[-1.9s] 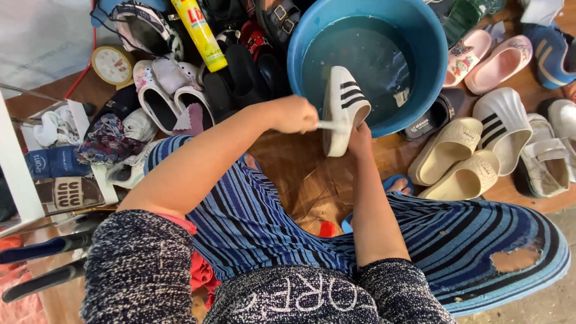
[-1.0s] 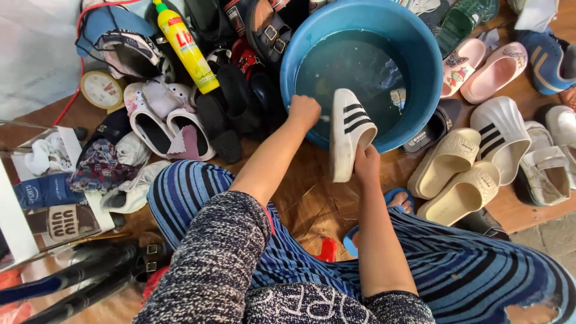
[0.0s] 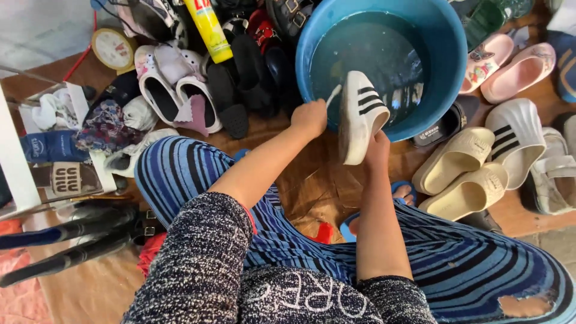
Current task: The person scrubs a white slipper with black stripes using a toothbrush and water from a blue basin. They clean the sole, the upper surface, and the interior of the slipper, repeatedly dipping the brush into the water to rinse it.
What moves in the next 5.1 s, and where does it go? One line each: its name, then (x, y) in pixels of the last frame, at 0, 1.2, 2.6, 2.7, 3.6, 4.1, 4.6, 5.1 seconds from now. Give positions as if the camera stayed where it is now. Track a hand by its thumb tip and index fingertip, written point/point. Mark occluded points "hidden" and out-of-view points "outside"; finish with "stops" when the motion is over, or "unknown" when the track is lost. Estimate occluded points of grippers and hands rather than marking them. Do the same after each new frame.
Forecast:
white slipper with black stripes: (362, 114) (358, 116) (360, 128) (362, 135) (360, 123) stops
white and purple toothbrush: (328, 102) (340, 137) (324, 106) (319, 108) (321, 83) (320, 79) (311, 77) (313, 88)
left hand: (317, 114)/(318, 116) (325, 134)/(317, 142) (317, 105)/(311, 114) (311, 109)/(304, 117) (311, 87)/(303, 97) (317, 82)/(307, 92) (308, 80)/(300, 85) (306, 84)/(301, 86)
right hand: (368, 126)/(364, 128) (369, 129)/(364, 130) (367, 141)/(364, 151) (369, 147)/(365, 157) (367, 133)/(366, 132) (365, 131)/(364, 129) (364, 133)/(360, 131) (366, 132)/(360, 132)

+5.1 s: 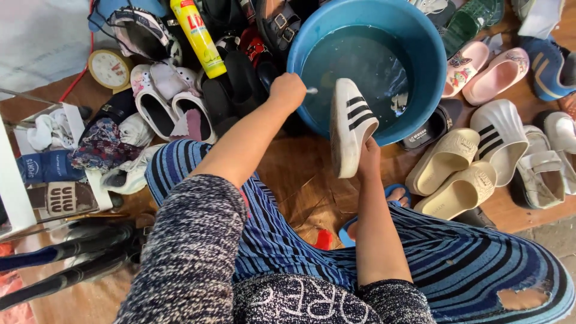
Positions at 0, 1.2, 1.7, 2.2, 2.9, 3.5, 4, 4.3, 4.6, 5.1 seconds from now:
white and purple toothbrush: (307, 90) (320, 89) (336, 115) (326, 95) (340, 136) (331, 136) (327, 100) (321, 94) (324, 96) (333, 108)
left hand: (301, 85)/(296, 87) (311, 93)/(298, 102) (326, 110)/(320, 116) (312, 100)/(305, 104) (322, 133)/(315, 137) (320, 134)/(312, 138) (317, 100)/(309, 103) (310, 98)/(302, 100) (317, 96)/(309, 100) (325, 109)/(319, 113)

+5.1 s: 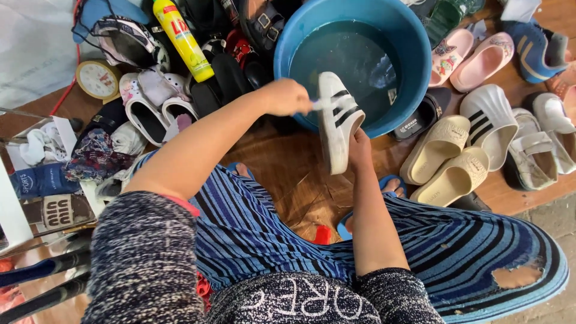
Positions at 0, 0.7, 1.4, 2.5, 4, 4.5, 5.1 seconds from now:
white slipper with black stripes: (338, 120) (339, 120) (341, 119) (330, 121) (330, 100) (333, 106) (289, 98)
white and purple toothbrush: (319, 104) (321, 109) (323, 116) (327, 90) (331, 115) (329, 119) (368, 100)
left hand: (310, 106)/(305, 110) (309, 110)/(301, 114) (312, 114)/(306, 121) (317, 92)/(304, 98) (312, 132)/(308, 118) (304, 145)/(291, 109) (263, 98)/(256, 66)
right hand: (348, 128)/(342, 131) (348, 127)/(342, 130) (350, 126)/(345, 129) (346, 128)/(345, 129) (324, 111)/(323, 123) (336, 111)/(336, 120) (366, 84)/(363, 82)

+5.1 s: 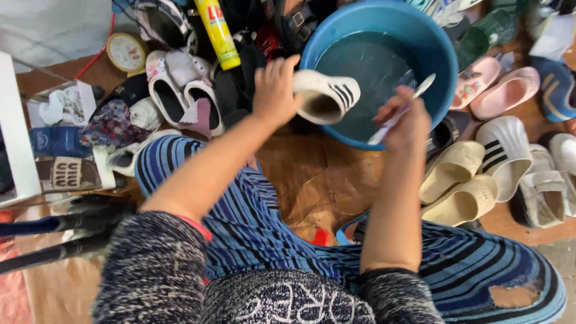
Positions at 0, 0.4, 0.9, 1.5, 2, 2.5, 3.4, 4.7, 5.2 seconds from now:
white slipper with black stripes: (324, 95) (319, 97) (319, 94) (318, 90) (320, 88) (314, 86) (313, 85) (301, 86) (301, 89)
white and purple toothbrush: (402, 109) (383, 118) (383, 103) (347, 100) (362, 106) (365, 106) (342, 111) (342, 97) (337, 93)
left hand: (296, 91)/(297, 58) (284, 86)/(297, 58) (283, 84)/(289, 64) (283, 87)/(284, 70) (279, 82)/(279, 63) (269, 75)/(268, 59) (265, 79)/(262, 64) (262, 86)/(252, 77) (254, 87)/(247, 79)
right hand: (404, 93)/(400, 90) (390, 128)/(391, 128) (388, 117)/(389, 111) (352, 116)/(352, 107) (367, 122)/(367, 112) (368, 122)/(368, 113) (351, 124)/(347, 115) (347, 112)/(347, 100) (344, 108)/(340, 100)

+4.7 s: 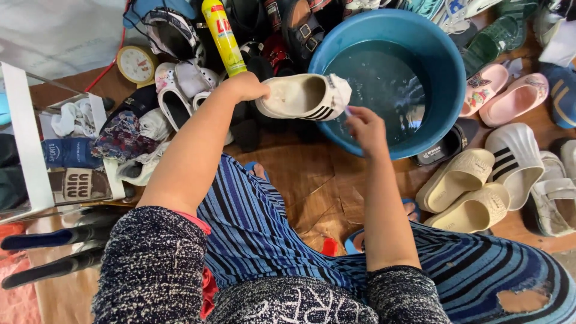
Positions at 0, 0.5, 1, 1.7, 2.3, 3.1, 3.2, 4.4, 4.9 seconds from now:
white and purple toothbrush: (344, 106) (339, 102) (341, 106) (354, 107) (342, 101) (334, 105) (336, 110) (449, 144) (525, 220)
left hand: (266, 97)/(255, 88) (258, 98)/(251, 90) (259, 96)/(249, 91) (264, 95)/(252, 89) (266, 96)/(254, 89) (268, 107)/(262, 103) (270, 108)/(262, 103) (274, 90)/(264, 93) (267, 89)/(258, 92)
right hand: (349, 121)/(349, 109) (346, 118)/(342, 109) (350, 120)/(346, 112) (356, 121)/(354, 113) (348, 118)/(347, 109) (332, 128)/(336, 108) (334, 132)/(337, 112) (469, 162)/(483, 165) (523, 243)/(507, 237)

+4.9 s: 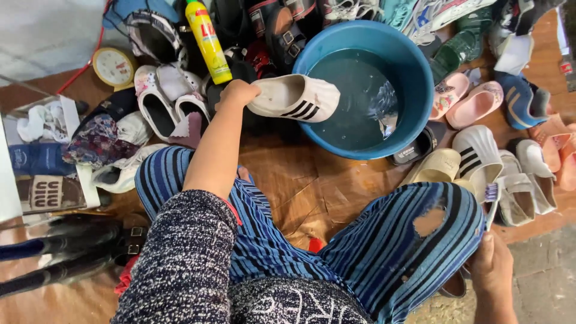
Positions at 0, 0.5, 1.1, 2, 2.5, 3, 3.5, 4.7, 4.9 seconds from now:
white slipper with black stripes: (293, 98) (285, 98) (291, 104) (294, 106) (297, 106) (302, 105) (308, 98) stops
white and purple toothbrush: (491, 214) (441, 138) (367, 135) (324, 127) (330, 126) (331, 125) (341, 126) (344, 122) (338, 115)
left hand: (256, 92)/(247, 95) (256, 95)/(239, 102) (258, 101)/(243, 101) (261, 105)/(246, 103) (268, 96)/(251, 89) (280, 105)/(274, 105) (281, 94)/(278, 101) (265, 108)/(274, 96) (266, 107)/(274, 96)
right hand: (490, 235)/(476, 231) (446, 170)/(447, 155) (373, 140)/(371, 143) (328, 137)/(325, 133) (332, 140)/(328, 137) (334, 137)/(330, 135) (342, 138)/(340, 134) (345, 135)/(345, 131) (341, 127)/(340, 122)

